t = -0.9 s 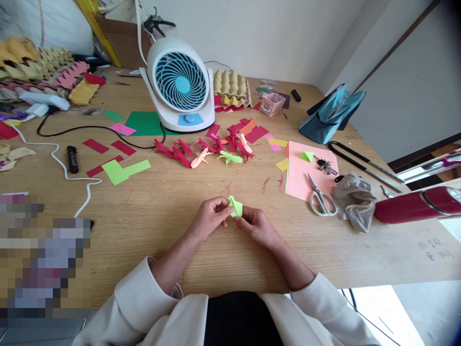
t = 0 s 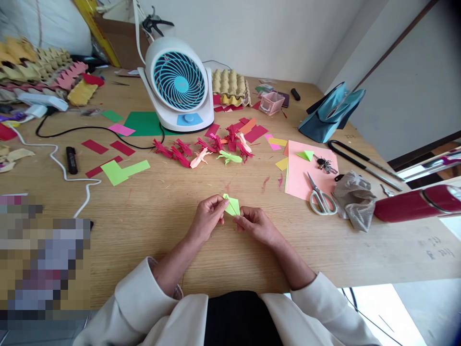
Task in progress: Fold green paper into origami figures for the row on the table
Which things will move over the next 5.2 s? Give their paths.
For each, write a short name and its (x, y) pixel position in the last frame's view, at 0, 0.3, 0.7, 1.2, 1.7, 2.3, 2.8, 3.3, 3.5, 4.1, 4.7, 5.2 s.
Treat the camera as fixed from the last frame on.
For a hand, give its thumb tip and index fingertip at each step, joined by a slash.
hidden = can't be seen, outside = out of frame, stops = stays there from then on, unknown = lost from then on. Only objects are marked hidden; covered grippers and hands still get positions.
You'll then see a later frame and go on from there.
left hand: (230, 201)/(224, 211) (228, 201)/(220, 212) (228, 200)/(220, 212) (236, 206)/(229, 215) (235, 206)/(226, 216) (239, 210)/(229, 219) (239, 210)/(229, 219) (238, 209)/(229, 218) (237, 208)/(228, 218) (235, 206)/(226, 216) (231, 202)/(223, 213) (230, 200)/(224, 211)

